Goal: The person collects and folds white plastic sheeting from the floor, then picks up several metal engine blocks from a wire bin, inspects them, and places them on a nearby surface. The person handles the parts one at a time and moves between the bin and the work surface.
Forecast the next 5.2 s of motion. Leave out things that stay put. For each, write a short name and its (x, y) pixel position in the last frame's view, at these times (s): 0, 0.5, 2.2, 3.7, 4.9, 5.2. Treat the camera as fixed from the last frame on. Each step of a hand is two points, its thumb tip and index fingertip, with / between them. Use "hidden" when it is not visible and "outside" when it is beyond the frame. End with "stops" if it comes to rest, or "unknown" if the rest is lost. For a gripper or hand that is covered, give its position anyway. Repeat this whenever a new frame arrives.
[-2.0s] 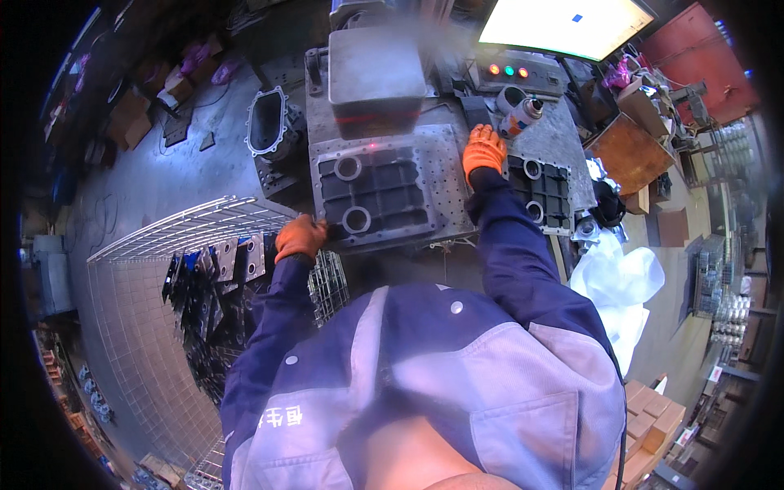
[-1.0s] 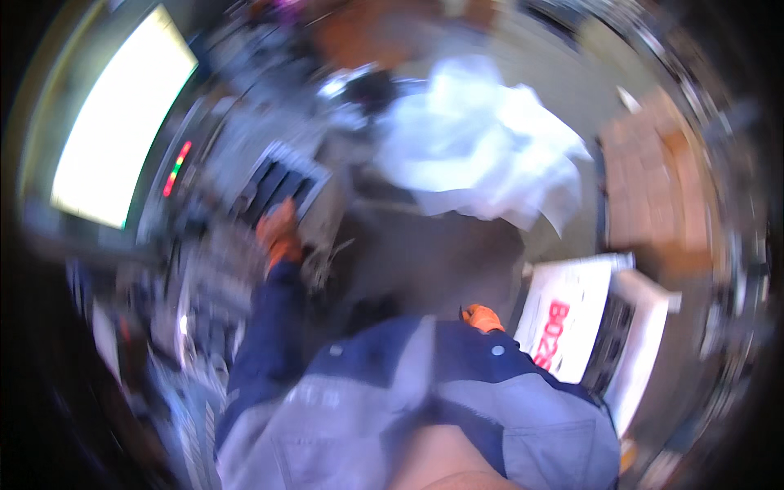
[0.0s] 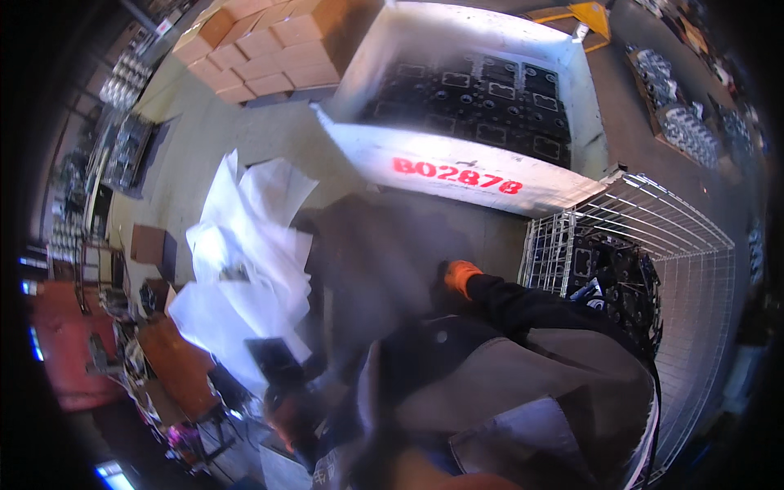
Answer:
black metal engine cover plate: (279, 370) (433, 131) (411, 44) (419, 43) hidden hidden
left hand: (290, 394)/(278, 386) (414, 172)/(409, 147) (350, 82)/(343, 80) (349, 83)/(341, 84) (512, 207)/(521, 206) (503, 253)/(510, 248)
right hand: (448, 280)/(451, 279) (447, 210)/(441, 188) (430, 59)/(424, 48) (470, 114)/(470, 115) (362, 360)/(364, 351) (370, 381)/(370, 374)

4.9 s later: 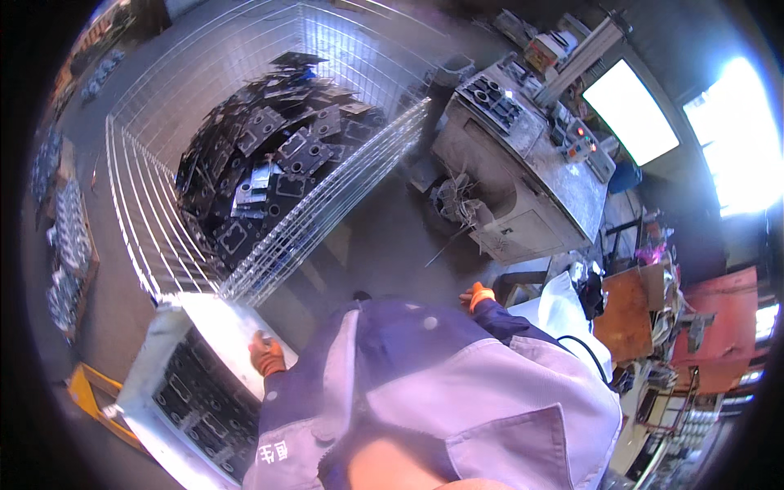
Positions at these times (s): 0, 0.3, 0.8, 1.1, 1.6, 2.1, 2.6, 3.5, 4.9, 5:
left hand: (271, 341)/(261, 335) (301, 306)/(291, 303) (289, 237)/(282, 235) (313, 199)/(309, 200) (328, 187)/(325, 187) (371, 173)/(364, 174) (371, 180)/(364, 183) (286, 187)/(285, 176) (320, 127)/(320, 128) (326, 120)/(323, 124)
right hand: (469, 282)/(463, 288) (475, 264)/(471, 270) (448, 290)/(450, 293) (462, 245)/(459, 250) (451, 298)/(454, 302) (502, 209)/(495, 214) (487, 191)/(487, 200) (477, 226)/(484, 234) (437, 214)/(437, 225) (439, 223)/(440, 234)

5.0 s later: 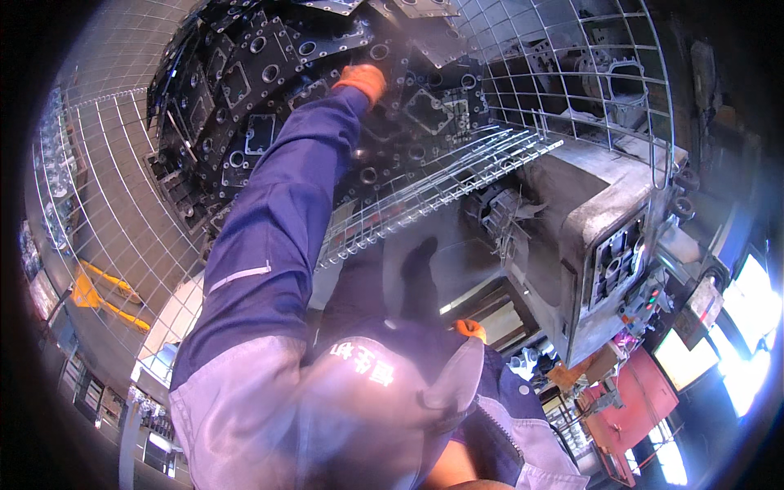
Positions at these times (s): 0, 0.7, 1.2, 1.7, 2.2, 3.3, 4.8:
black metal engine cover plate: (353, 67) (358, 110) stops
left hand: (377, 87)/(370, 86) (304, 265)/(300, 254) (349, 209)/(344, 197) (505, 199)/(506, 185) (556, 180)/(555, 161) (592, 221)/(586, 200) (586, 225)/(589, 202)
right hand: (458, 321)/(453, 325) (452, 310)/(455, 307) (494, 293)/(486, 291) (566, 389)/(567, 382) (581, 340)/(582, 329) (590, 281)/(581, 284) (589, 282)/(581, 282)

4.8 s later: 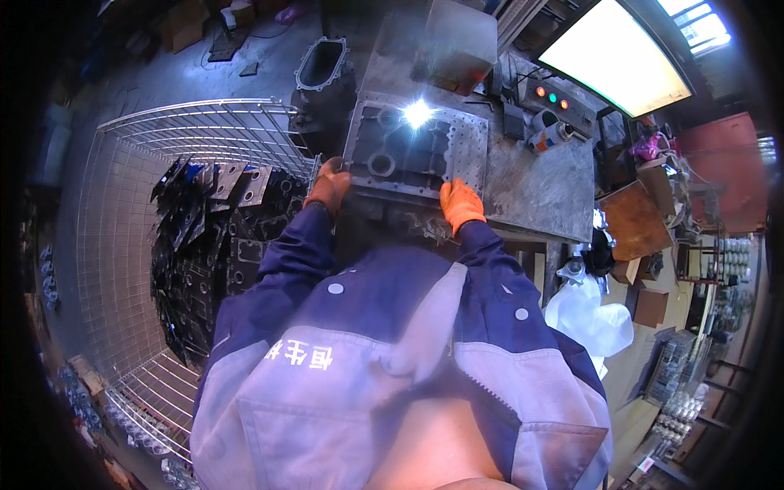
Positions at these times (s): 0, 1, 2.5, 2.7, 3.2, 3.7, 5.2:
black metal engine cover plate: (399, 147) (402, 150) (516, 232) (540, 231) (537, 211) stops
black metal engine cover plate: (246, 263) (246, 263) (246, 263) (246, 263) (246, 263) (252, 266) (397, 162)
left hand: (348, 175)/(345, 160) (363, 164)/(349, 156) (483, 228)/(474, 225) (512, 235)/(506, 222) (281, 279)/(265, 270) (272, 284)/(263, 271) (351, 156)/(344, 157)
right hand: (445, 182)/(454, 187) (458, 172)/(463, 174) (549, 265)/(546, 260) (551, 269)/(567, 257) (529, 319)/(533, 314) (419, 306)/(419, 313) (439, 168)/(450, 175)

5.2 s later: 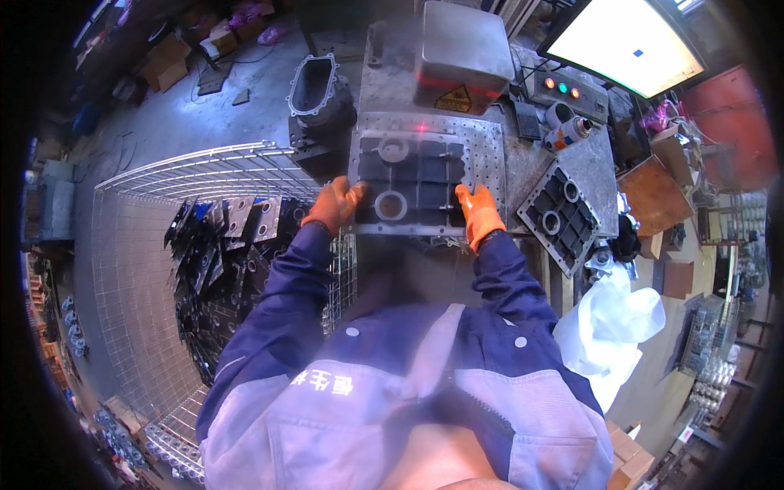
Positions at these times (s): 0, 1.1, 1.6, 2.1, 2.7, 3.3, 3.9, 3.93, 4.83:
black metal engine cover plate: (560, 218) (560, 218) (560, 218) (560, 218) (563, 218) (584, 198) (623, 407) (627, 412) (625, 449)
left hand: (361, 185)/(354, 187) (361, 179)/(350, 187) (357, 182)/(346, 188) (361, 160)/(355, 146) (533, 240)/(558, 226) (584, 199)/(586, 181) (638, 405)/(631, 399) (642, 407)/(634, 402) (628, 426)/(624, 429)
right hand: (456, 184)/(468, 188) (462, 183)/(474, 187) (507, 160)/(514, 163) (517, 143)/(526, 131) (472, 405)/(473, 406) (433, 436)/(428, 435) (601, 402)/(613, 400) (606, 410)/(615, 408) (618, 463)/(619, 461)

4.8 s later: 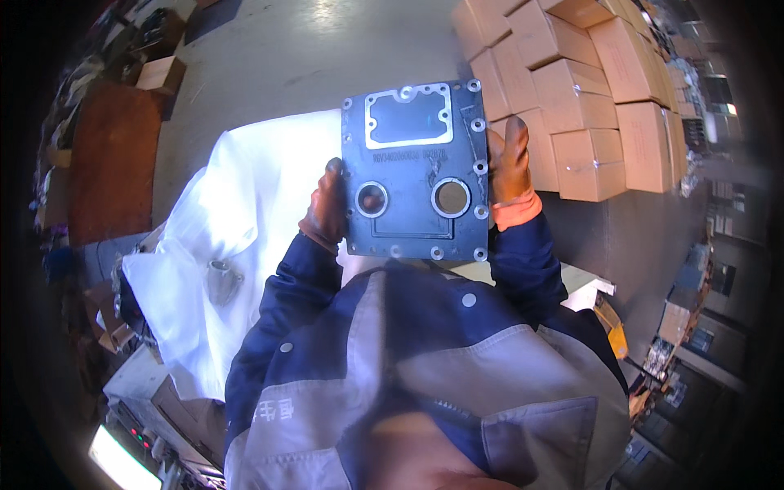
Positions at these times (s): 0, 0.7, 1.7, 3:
black metal engine cover plate: (414, 171) (455, 43) outside hidden
left hand: (342, 172)/(359, 167) (386, 58)/(407, 69) outside unknown
right hand: (488, 141)/(487, 125) (487, 30)/(486, 18) outside unknown

